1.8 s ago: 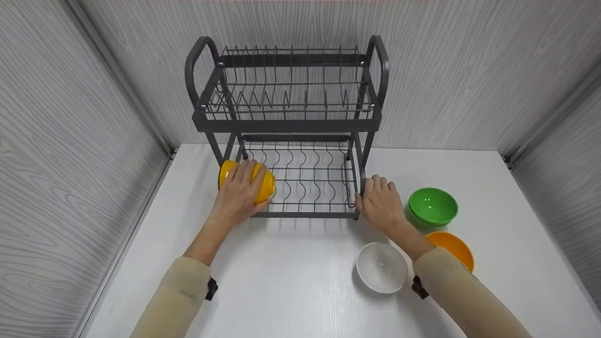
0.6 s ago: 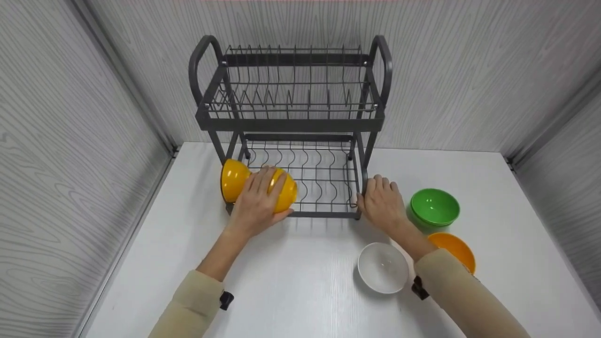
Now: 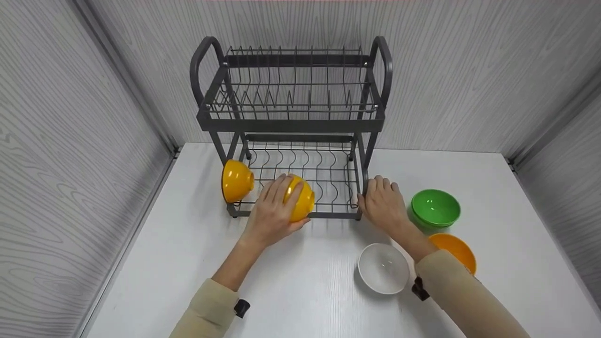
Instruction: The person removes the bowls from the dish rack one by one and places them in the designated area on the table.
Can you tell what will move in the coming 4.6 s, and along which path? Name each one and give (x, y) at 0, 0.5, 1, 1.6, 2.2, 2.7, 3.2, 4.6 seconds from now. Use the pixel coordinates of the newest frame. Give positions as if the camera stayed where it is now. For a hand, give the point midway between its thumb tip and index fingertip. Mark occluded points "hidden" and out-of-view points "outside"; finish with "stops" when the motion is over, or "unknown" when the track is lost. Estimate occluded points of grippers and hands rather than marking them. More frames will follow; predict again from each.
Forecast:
orange plastic bowl: (298, 198) (311, 205) (319, 212) (329, 220) (338, 229) (341, 233) (344, 230) (353, 234)
left hand: (302, 196) (315, 205) (322, 212) (331, 222) (340, 233) (343, 236) (343, 240) (332, 245)
right hand: (362, 188) (361, 188) (361, 189) (352, 204) (341, 218) (336, 224) (341, 223) (355, 233)

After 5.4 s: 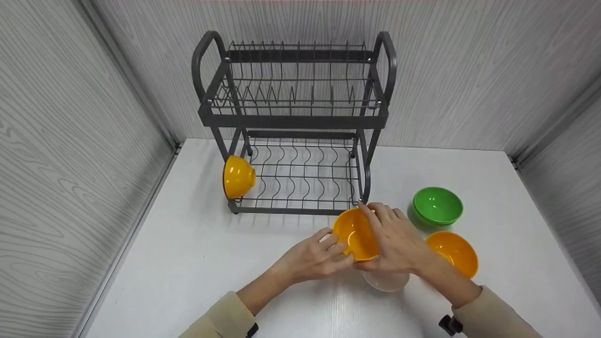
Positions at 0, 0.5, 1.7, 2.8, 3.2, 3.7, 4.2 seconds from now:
orange plastic bowl: (357, 235) (362, 236) (417, 238) (458, 250) (453, 252) (448, 253) (447, 253)
left hand: (343, 248) (345, 245) (290, 206) stops
right hand: (352, 229) (354, 230) (410, 231) (450, 245) (445, 248) stops

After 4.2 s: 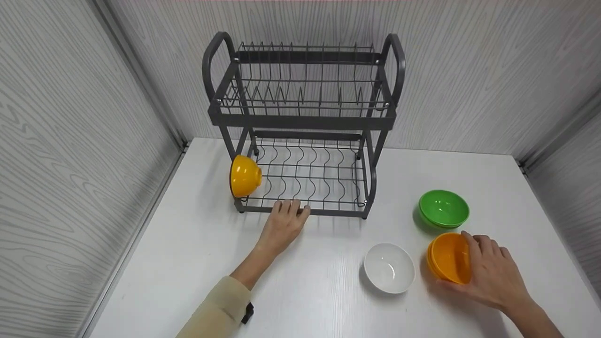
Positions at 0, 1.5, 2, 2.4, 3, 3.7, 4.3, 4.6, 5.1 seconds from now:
right hand: (447, 253) (406, 212) (383, 195) (372, 187) (366, 180) stops

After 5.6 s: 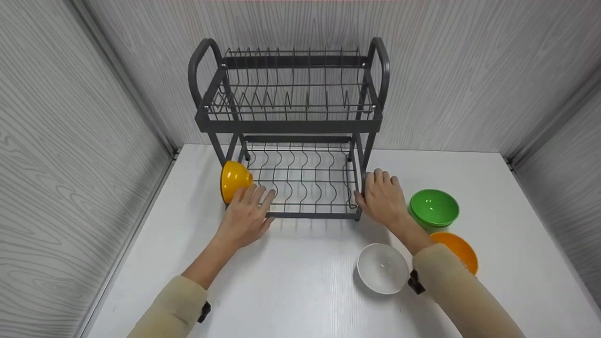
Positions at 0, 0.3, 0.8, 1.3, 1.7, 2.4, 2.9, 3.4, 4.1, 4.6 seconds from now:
orange plastic bowl: (236, 179) (236, 179) (236, 179) (238, 179) (238, 179) (238, 179) (238, 179) (241, 180) (253, 181) (274, 183)
left hand: (269, 199) (258, 193) (244, 181) (242, 180) (242, 181) (242, 181) (242, 181) (243, 182) (257, 182) (277, 186)

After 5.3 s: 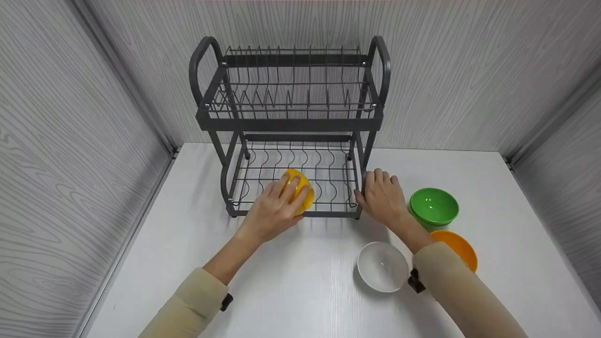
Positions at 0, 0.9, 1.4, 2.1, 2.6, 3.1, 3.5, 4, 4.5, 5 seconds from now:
orange plastic bowl: (299, 191) (320, 206) (330, 215) (341, 227) (346, 228) (350, 234) (353, 232) (354, 232) (357, 234) (358, 235)
left hand: (301, 194) (322, 214) (331, 224) (340, 238) (335, 240) (333, 236) (336, 241) (339, 242) (342, 245) (346, 246)
right hand: (360, 182) (358, 186) (352, 202) (341, 219) (350, 220) (361, 225) (361, 226) (360, 233) (355, 229) (353, 231)

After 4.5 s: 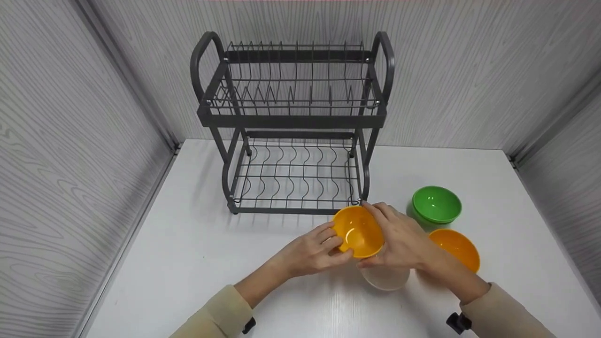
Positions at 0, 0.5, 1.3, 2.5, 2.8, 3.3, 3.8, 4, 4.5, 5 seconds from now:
orange plastic bowl: (359, 232) (360, 233) (384, 233) (447, 238) (454, 242) (455, 251) (456, 253) (456, 253) (453, 250) (450, 250)
left hand: (344, 243) (347, 244) (326, 220) (291, 204) stops
right hand: (356, 227) (355, 229) (380, 229) (443, 235) (449, 241) (451, 250) (450, 252) (450, 250) (448, 249) (446, 248)

